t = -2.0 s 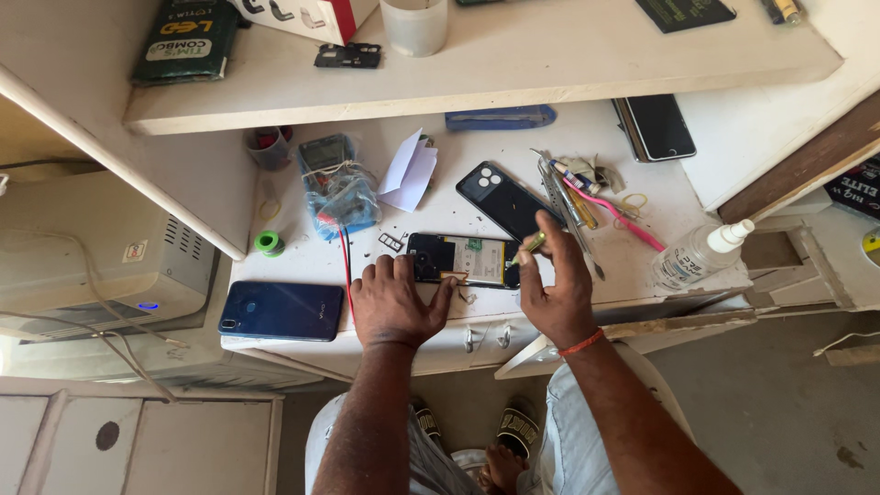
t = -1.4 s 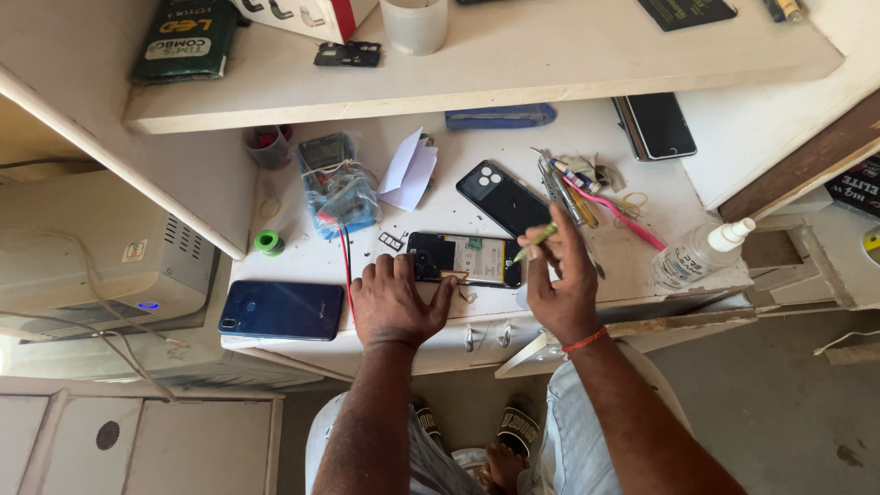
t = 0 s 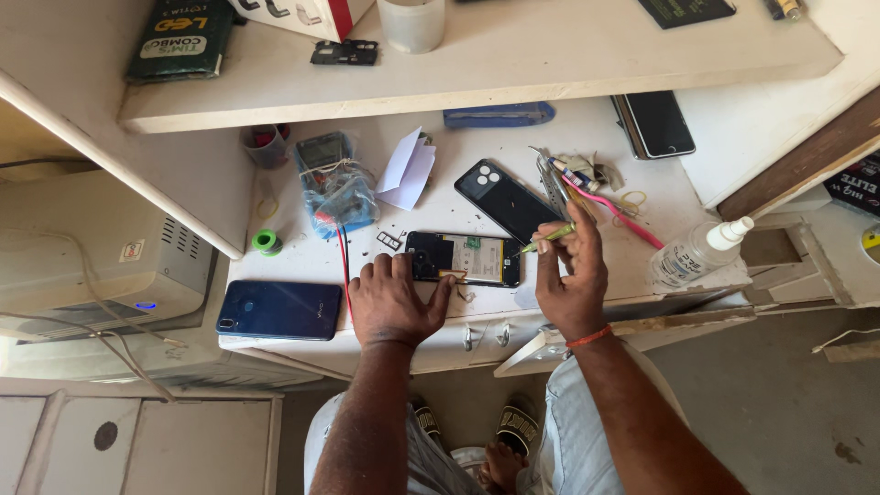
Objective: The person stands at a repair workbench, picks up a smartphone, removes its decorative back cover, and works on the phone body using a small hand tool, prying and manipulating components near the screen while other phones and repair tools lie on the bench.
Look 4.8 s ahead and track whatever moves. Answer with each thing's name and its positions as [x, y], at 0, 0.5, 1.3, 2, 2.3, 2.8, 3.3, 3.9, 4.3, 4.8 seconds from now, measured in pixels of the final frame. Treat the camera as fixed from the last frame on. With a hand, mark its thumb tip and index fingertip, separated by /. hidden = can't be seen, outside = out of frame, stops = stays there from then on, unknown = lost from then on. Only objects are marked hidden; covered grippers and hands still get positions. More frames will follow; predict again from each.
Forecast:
small green precision screwdriver: [545, 239] [535, 230] [526, 232] [521, 227] [524, 230] [518, 230] [528, 229] stops
right hand: [541, 243]/[573, 203] [533, 238]/[559, 189] [524, 237]/[534, 196] [508, 238]/[519, 199] [520, 237]/[520, 200] [508, 236]/[511, 202] [529, 232]/[538, 187] [532, 229]/[539, 187] [530, 229]/[538, 190] [516, 237]/[535, 194]

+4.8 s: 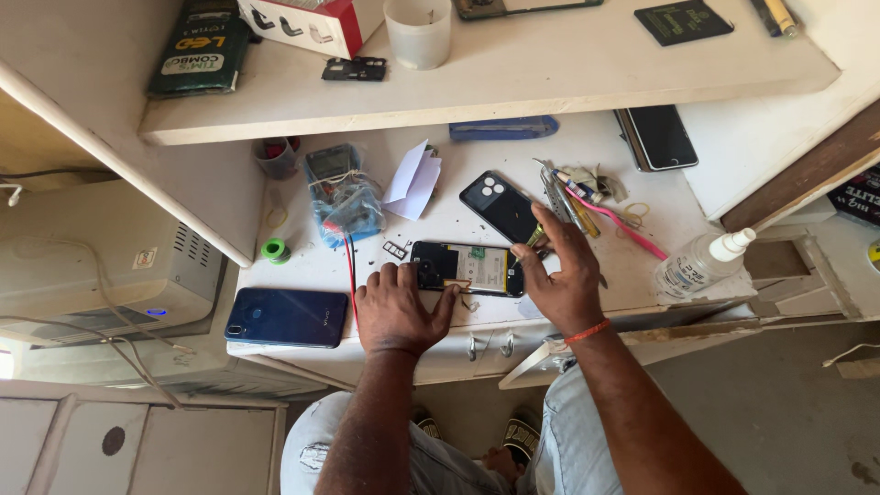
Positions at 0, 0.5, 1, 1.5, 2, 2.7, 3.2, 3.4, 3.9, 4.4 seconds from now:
left hand: [452, 289]/[411, 273] [453, 290]/[411, 274] [452, 289]/[410, 275] [452, 289]/[411, 274] [453, 288]/[411, 274] [452, 289]/[411, 273] [453, 288]/[411, 271] [452, 289]/[411, 273] [444, 287]/[413, 274] [432, 291]/[411, 278]
right hand: [520, 248]/[538, 205] [521, 252]/[537, 202] [529, 243]/[544, 197] [530, 243]/[549, 199] [528, 242]/[546, 203] [529, 243]/[545, 197] [532, 242]/[548, 198] [528, 244]/[549, 199] [529, 248]/[550, 201] [536, 243]/[561, 196]

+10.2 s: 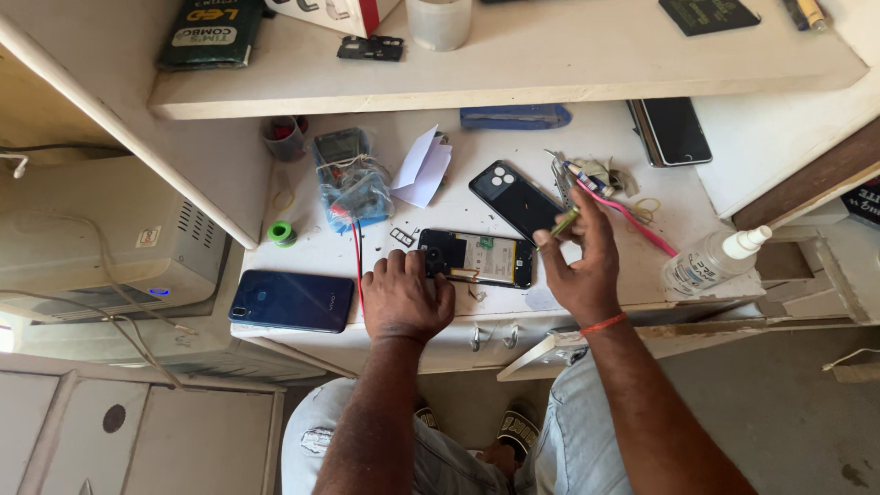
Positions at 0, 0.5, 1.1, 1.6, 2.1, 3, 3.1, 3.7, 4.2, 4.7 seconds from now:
small green precision screwdriver: [558, 227] [557, 231] [556, 227] [555, 225] [548, 224] [535, 222] [539, 219] [547, 223] stops
right hand: [543, 235]/[577, 191] [551, 235]/[581, 189] [546, 235]/[577, 189] [552, 232]/[582, 190] [546, 231]/[569, 190] [537, 228]/[544, 184] [535, 226]/[553, 184] [543, 229]/[571, 182] stops

